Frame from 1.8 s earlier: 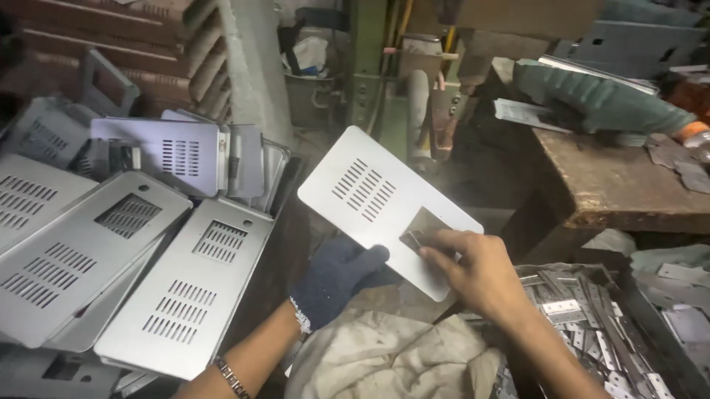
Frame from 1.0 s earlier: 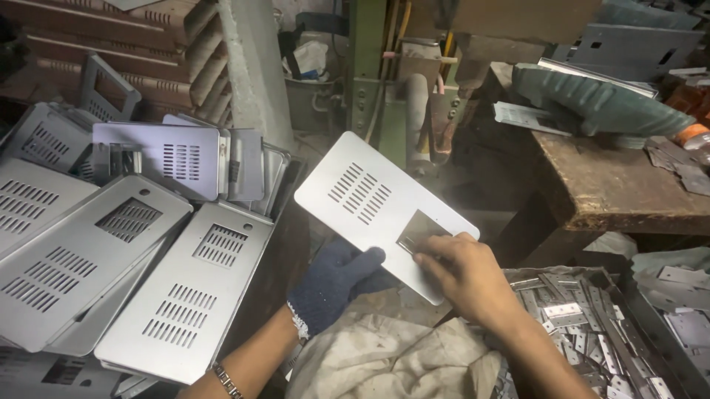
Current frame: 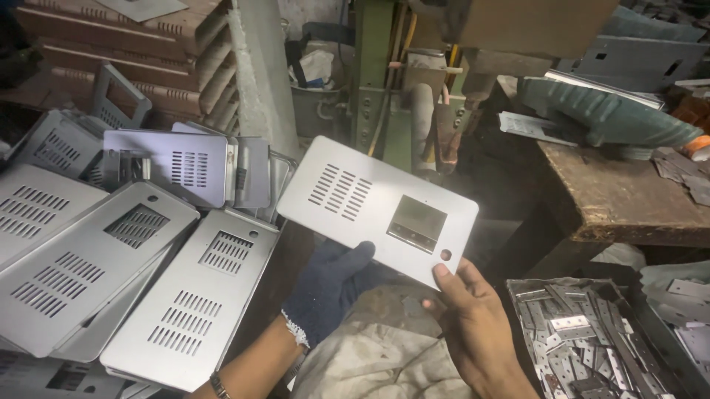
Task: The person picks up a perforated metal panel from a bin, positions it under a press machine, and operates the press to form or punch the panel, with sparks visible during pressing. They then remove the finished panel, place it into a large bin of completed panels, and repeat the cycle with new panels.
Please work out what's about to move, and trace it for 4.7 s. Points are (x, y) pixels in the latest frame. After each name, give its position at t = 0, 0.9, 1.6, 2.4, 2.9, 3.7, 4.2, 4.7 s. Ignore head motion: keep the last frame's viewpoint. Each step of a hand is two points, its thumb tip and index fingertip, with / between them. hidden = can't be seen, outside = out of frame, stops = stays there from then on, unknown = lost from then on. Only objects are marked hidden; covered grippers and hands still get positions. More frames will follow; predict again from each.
silver vented metal panel: (377, 212) (381, 204) (417, 144) (414, 123) (419, 125) (429, 127) (404, 117) (405, 118)
small metal hinge: (412, 237) (418, 228) (465, 157) (463, 130) (465, 128) (476, 132) (449, 121) (447, 123)
left hand: (364, 245)/(380, 229) (369, 253)/(380, 235) (413, 171)/(415, 160) (418, 133)/(425, 134) (379, 132)/(378, 127) (392, 131)/(389, 121) (366, 125)/(361, 115) (363, 119)/(365, 112)
right hand: (441, 269)/(433, 256) (453, 261)/(445, 244) (506, 183)/(499, 177) (500, 148)/(491, 148) (509, 147)/(502, 147) (520, 153)/(512, 150) (495, 143)/(491, 145) (500, 142)/(480, 143)

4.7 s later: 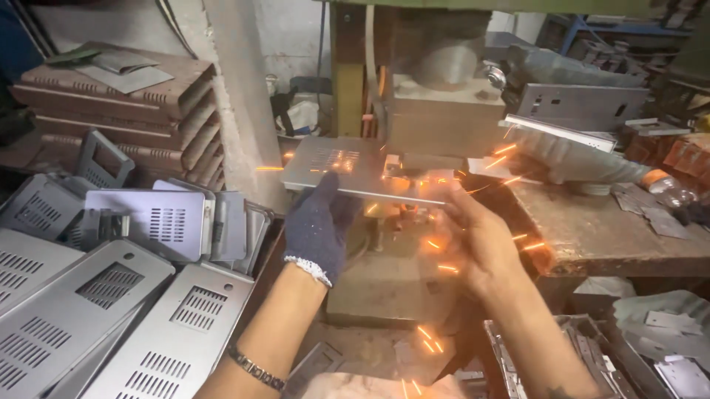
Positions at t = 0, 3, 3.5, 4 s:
silver vented metal panel: (368, 172) (368, 185) (368, 187) (353, 253)
small metal hinge: (406, 175) (406, 189) (378, 239) (351, 288)
left hand: (330, 175)/(332, 167) (336, 192)/(330, 182) (338, 190)/(330, 182) (314, 233)/(323, 228)

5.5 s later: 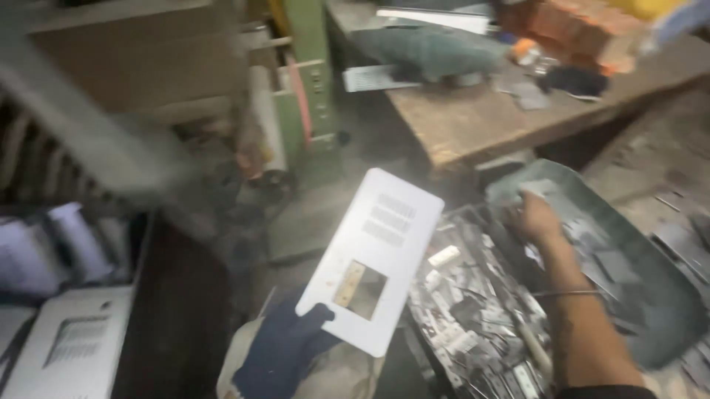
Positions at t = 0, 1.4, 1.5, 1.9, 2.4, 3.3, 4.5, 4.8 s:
silver vented metal panel: (372, 260) (305, 261) (311, 260) (303, 257) (300, 259) (300, 257) (296, 257) (296, 253)
small metal hinge: (349, 284) (278, 288) (283, 286) (275, 285) (272, 286) (271, 284) (268, 283) (268, 276)
left hand: (320, 310)/(328, 286) (259, 318)/(273, 297) (259, 319)/(276, 298) (256, 318)/(266, 303) (255, 316)/(265, 306) (254, 315)/(265, 301) (251, 314)/(259, 303) (249, 307)/(256, 294)
right hand: (505, 211)/(520, 195) (350, 284)/(353, 253) (347, 278)/(353, 253) (331, 281)/(333, 266) (327, 281)/(329, 265) (327, 279)/(332, 267) (323, 277)/(327, 266) (328, 269)/(330, 258)

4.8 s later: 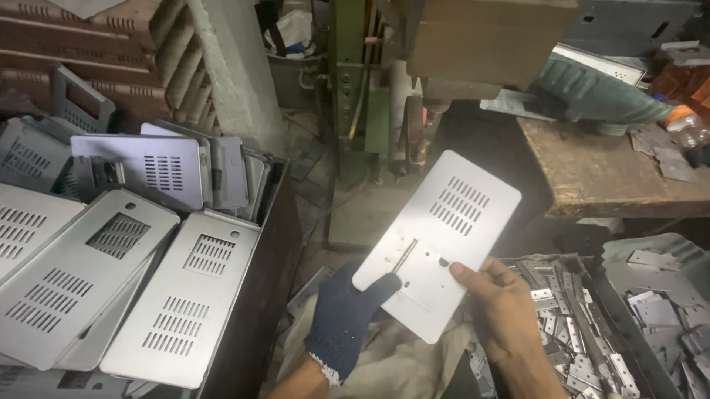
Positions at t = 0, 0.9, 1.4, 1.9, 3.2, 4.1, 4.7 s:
silver vented metal panel: (438, 244) (437, 142) (432, 143) (433, 140) (431, 145) (436, 133) (433, 144)
small metal hinge: (404, 257) (409, 146) (408, 145) (411, 144) (409, 147) (414, 135) (410, 145)
small notched metal cover plate: (425, 275) (434, 159) (433, 158) (436, 156) (436, 155) (438, 144) (436, 152)
left hand: (394, 279)/(393, 269) (407, 164)/(402, 158) (407, 164)/(404, 156) (409, 160)/(405, 153) (403, 164)/(397, 156) (394, 158)/(397, 148) (394, 158)/(394, 144)
right hand: (460, 269)/(460, 259) (463, 144)/(458, 140) (462, 143)/(454, 135) (464, 139)/(452, 133) (464, 136)/(457, 133) (473, 127)/(464, 126) (475, 133)/(465, 132)

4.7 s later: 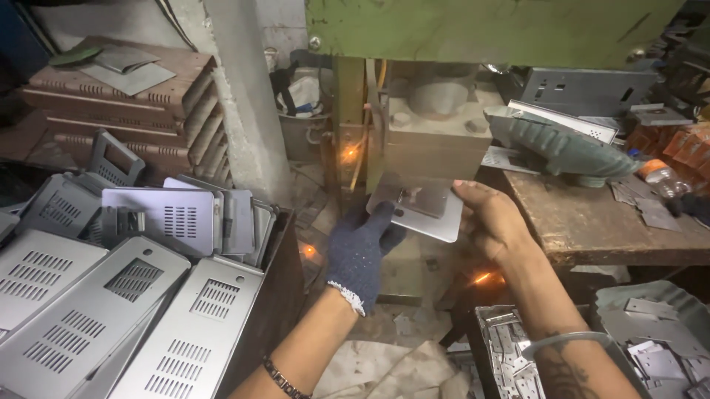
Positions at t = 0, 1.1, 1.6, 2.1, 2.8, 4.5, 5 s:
silver vented metal panel: (422, 193) (424, 198) (454, 224) (450, 238) (453, 250) hidden hidden
small metal hinge: (402, 194) hidden (421, 237) (417, 249) (411, 265) hidden hidden
small notched metal cover plate: (425, 199) (428, 195) (442, 252) (438, 274) (391, 252) hidden hidden
silver vented metal panel: (89, 320) (89, 320) (89, 320) (89, 320) (89, 320) (89, 320) (93, 307)
left hand: (386, 206)/(387, 194) (390, 199)/(388, 186) (396, 266)/(400, 237) (440, 314)/(405, 244) (368, 251)/(374, 246) (292, 271)/(274, 231) (145, 312)/(150, 302)
right hand: (459, 183)/(451, 181) (463, 177)/(452, 171) (481, 241)/(477, 228) (474, 262)/(468, 251) (479, 274)/(477, 265) unknown

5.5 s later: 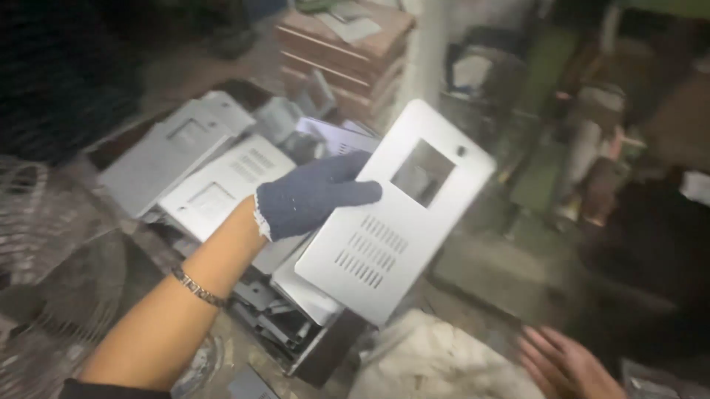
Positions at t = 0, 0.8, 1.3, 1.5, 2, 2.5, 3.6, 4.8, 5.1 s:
silver vented metal panel: (395, 213) (522, 299) (530, 312) (525, 298) (537, 312) (534, 314) (544, 269) (582, 207) (593, 178)
small metal hinge: hidden hidden hidden hidden outside (547, 360) (562, 312) (607, 237) (621, 201)
left hand: (377, 193)/(390, 175) (486, 334)/(500, 334) (490, 332)/(504, 321) (490, 321)/(508, 313) (500, 338)/(511, 316) (504, 345)/(513, 332) (506, 296)/(514, 274) (548, 229)/(545, 209) (565, 196)/(561, 186)

